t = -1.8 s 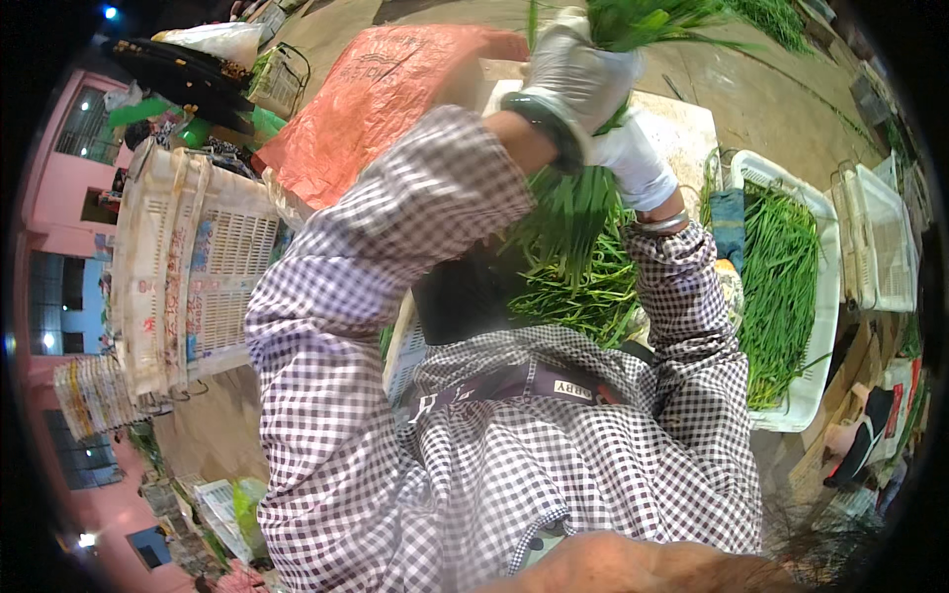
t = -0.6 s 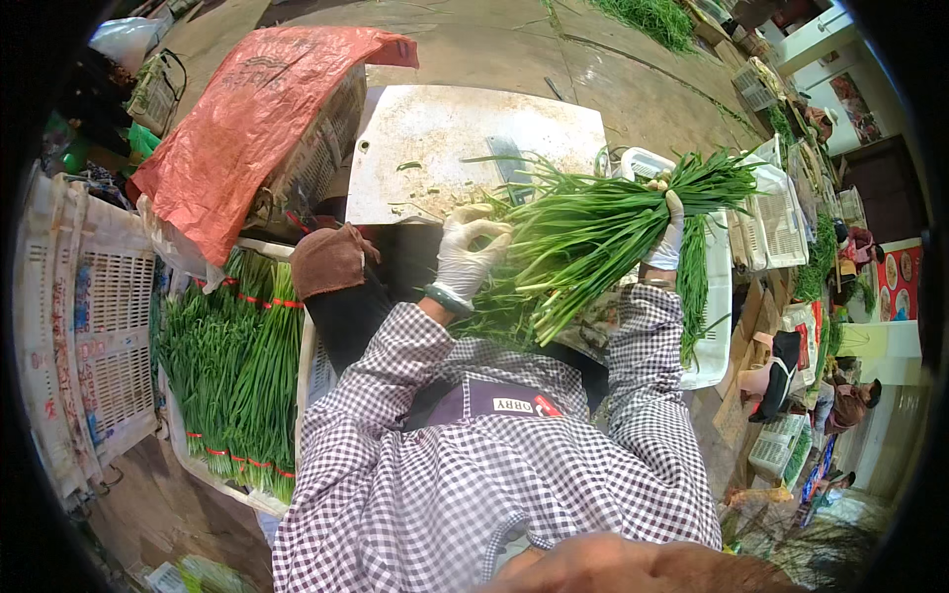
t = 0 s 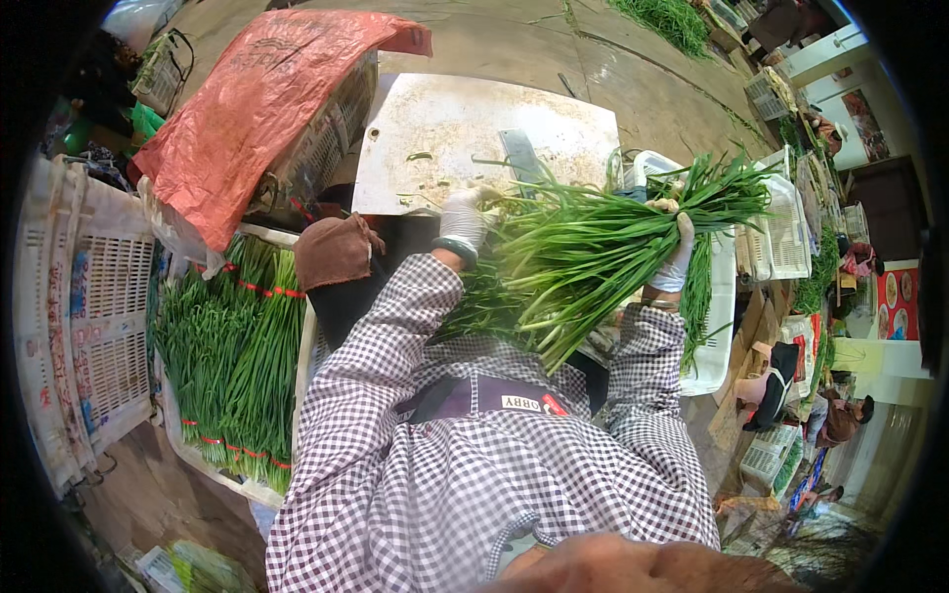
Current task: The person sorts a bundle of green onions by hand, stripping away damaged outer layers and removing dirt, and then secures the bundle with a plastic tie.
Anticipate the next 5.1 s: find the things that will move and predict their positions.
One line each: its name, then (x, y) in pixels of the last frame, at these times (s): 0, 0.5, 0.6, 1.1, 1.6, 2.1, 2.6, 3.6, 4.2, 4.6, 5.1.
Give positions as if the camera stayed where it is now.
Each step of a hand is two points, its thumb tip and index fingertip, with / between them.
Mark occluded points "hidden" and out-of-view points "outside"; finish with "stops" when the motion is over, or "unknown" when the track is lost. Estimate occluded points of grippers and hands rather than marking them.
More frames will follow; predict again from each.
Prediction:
bunch of green onions: (626, 230) (618, 243) (614, 242) (611, 246) (650, 257) (629, 245) (654, 231) (635, 236) (652, 231) (638, 234) (664, 234)
left hand: (499, 212)/(495, 194) (527, 214)/(532, 224) (526, 215)/(531, 219) (489, 225)/(494, 221) (449, 217)/(444, 210) (543, 256)/(558, 247) (508, 253)/(510, 248) (551, 241)/(565, 234) (539, 266)/(546, 230) (549, 240)/(566, 229) (527, 255)/(543, 241)
right hand: (685, 215)/(672, 205) (682, 223)/(670, 214) (678, 220)/(666, 211) (666, 224)/(654, 212) (706, 234)/(692, 220) (689, 214)/(682, 206) (714, 218)/(701, 207) (697, 206)/(690, 197) (718, 205)/(705, 194) (713, 210)/(700, 197) (733, 222)/(721, 204)

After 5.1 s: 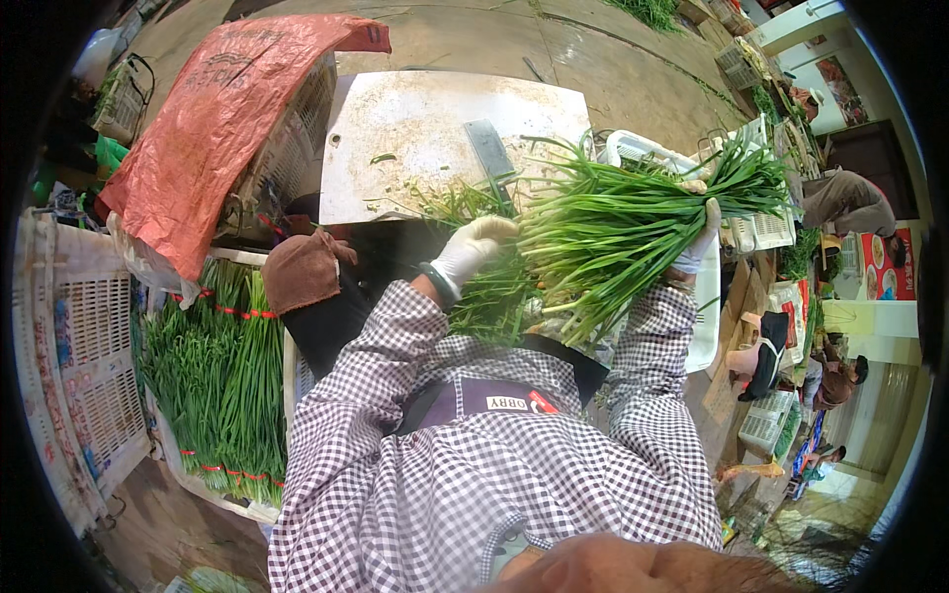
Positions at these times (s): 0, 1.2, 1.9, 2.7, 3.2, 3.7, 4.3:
bunch of green onions: (641, 219) (643, 235) (633, 233) (610, 235) (611, 235) (625, 237) (656, 241)
left hand: (500, 252)/(516, 235) (451, 282)/(442, 282) (531, 230)/(535, 231) (527, 231)/(551, 238) (526, 227)/(547, 231) (536, 264)/(548, 253) (468, 263)/(462, 257)
right hand: (713, 202)/(699, 184) (710, 212)/(697, 197) (684, 209)/(670, 195) (670, 206)/(660, 185) (678, 205)/(665, 187) (690, 210)/(674, 192) (714, 224)/(702, 201)

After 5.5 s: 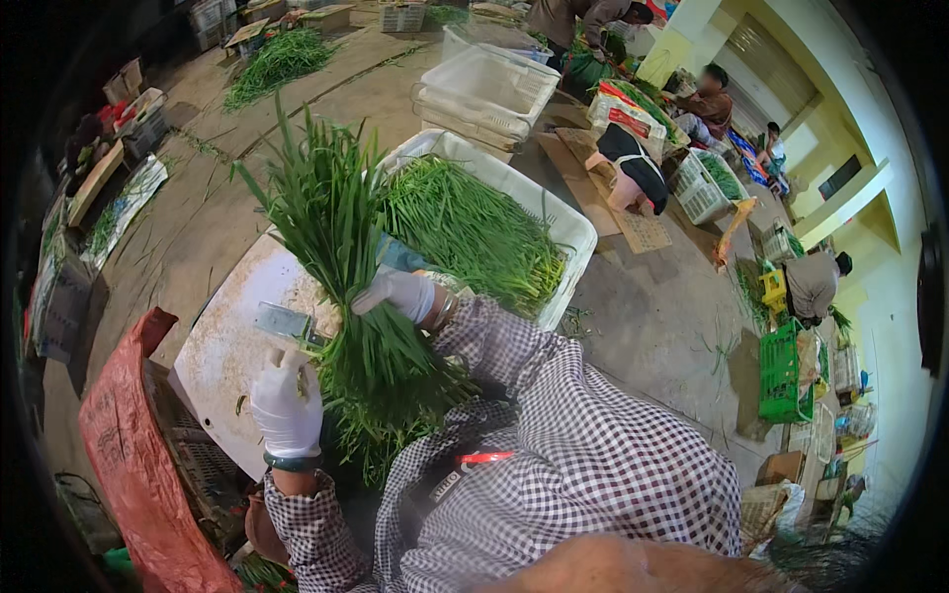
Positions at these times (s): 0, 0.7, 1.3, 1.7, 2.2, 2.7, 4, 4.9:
bunch of green onions: (353, 289) (376, 284) (402, 258) (404, 267) (386, 296) (377, 305) (296, 397) (343, 386)
left hand: (301, 373)/(300, 367) (222, 442)/(229, 434) (359, 441)/(346, 430) (323, 391)/(315, 392) (320, 379)/(349, 379) (337, 399)/(319, 390) (293, 403)/(306, 378) (364, 389)/(384, 390)
right hand: (354, 309)/(323, 294) (385, 290)/(369, 284) (423, 229)/(391, 211) (426, 227)/(399, 216) (396, 271)/(372, 246) (398, 260)/(378, 271) (291, 350)/(301, 377) (368, 412)/(367, 419)

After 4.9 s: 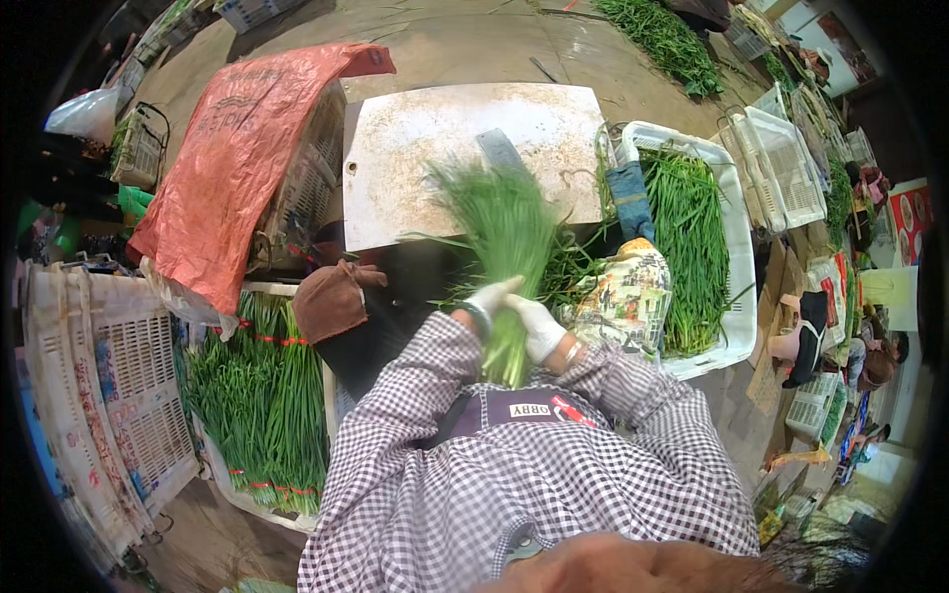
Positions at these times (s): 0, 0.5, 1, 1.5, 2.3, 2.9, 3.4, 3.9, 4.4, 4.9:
bunch of green onions: (506, 255) (567, 164) (437, 96) (423, 173) (426, 169) (423, 167) (423, 165) (416, 172) (420, 170) (425, 169)
left hand: (518, 274)/(526, 289) (561, 234)/(549, 182) (463, 140)/(461, 143) (412, 183)/(414, 197) (421, 225)/(435, 229) (438, 217)/(439, 222) (446, 213)/(452, 220) (431, 217)/(436, 218) (439, 232)/(428, 234) (437, 232)/(432, 238)
right hand: (507, 294)/(498, 297) (526, 245)/(537, 219) (454, 159)/(446, 146) (454, 185)/(480, 163) (473, 197)/(493, 165) (459, 224)/(470, 220) (456, 228)/(466, 227) (512, 325)/(519, 320) (470, 221)/(468, 217) (441, 246)/(448, 247)

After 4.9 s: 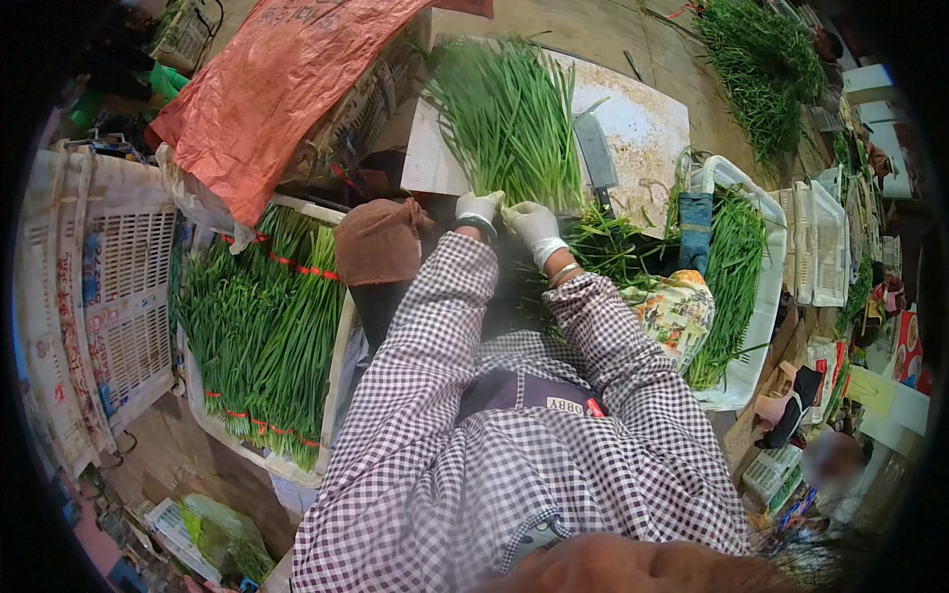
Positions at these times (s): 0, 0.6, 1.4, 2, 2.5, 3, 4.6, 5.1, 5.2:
left hand: (498, 193)/(490, 198) (503, 185)/(506, 193) (508, 182)/(511, 186) (539, 178)/(527, 182) (519, 170)/(518, 176) (518, 172)/(520, 178) (513, 176)/(519, 183) (531, 180)/(524, 191) (530, 181)/(522, 190)
right hand: (503, 211)/(509, 213) (510, 207)/(510, 214) (546, 194)/(552, 193) (529, 259)/(541, 259) (541, 193)/(545, 188) (551, 191)/(554, 180) (532, 187)/(535, 178) (580, 161)/(580, 161) (589, 180)/(588, 176)

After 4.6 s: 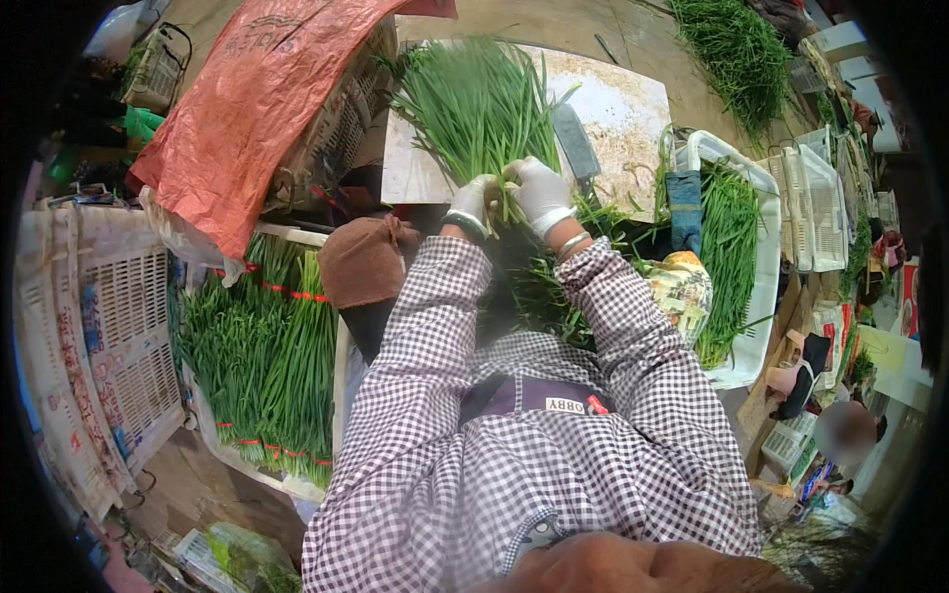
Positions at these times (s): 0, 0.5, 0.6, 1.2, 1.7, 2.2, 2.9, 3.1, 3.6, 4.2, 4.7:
left hand: (491, 176)/(498, 183) (510, 178)/(505, 190) (509, 179)/(502, 189) (510, 186)/(508, 198) (502, 191)/(514, 191) (512, 196)/(517, 208) (523, 188)/(525, 190) (530, 184)/(526, 194) (529, 183)/(530, 190) (555, 200)/(546, 213) (544, 194)/(539, 209)
right hand: (511, 186)/(512, 176) (555, 154)/(556, 153) (567, 172)/(566, 168) (516, 199)/(516, 200) (516, 216)/(511, 224) (536, 214)/(546, 213) (550, 199)/(552, 204) (545, 200)/(551, 201) (573, 220)/(574, 227) (559, 220)/(561, 226) (565, 200)/(570, 204)

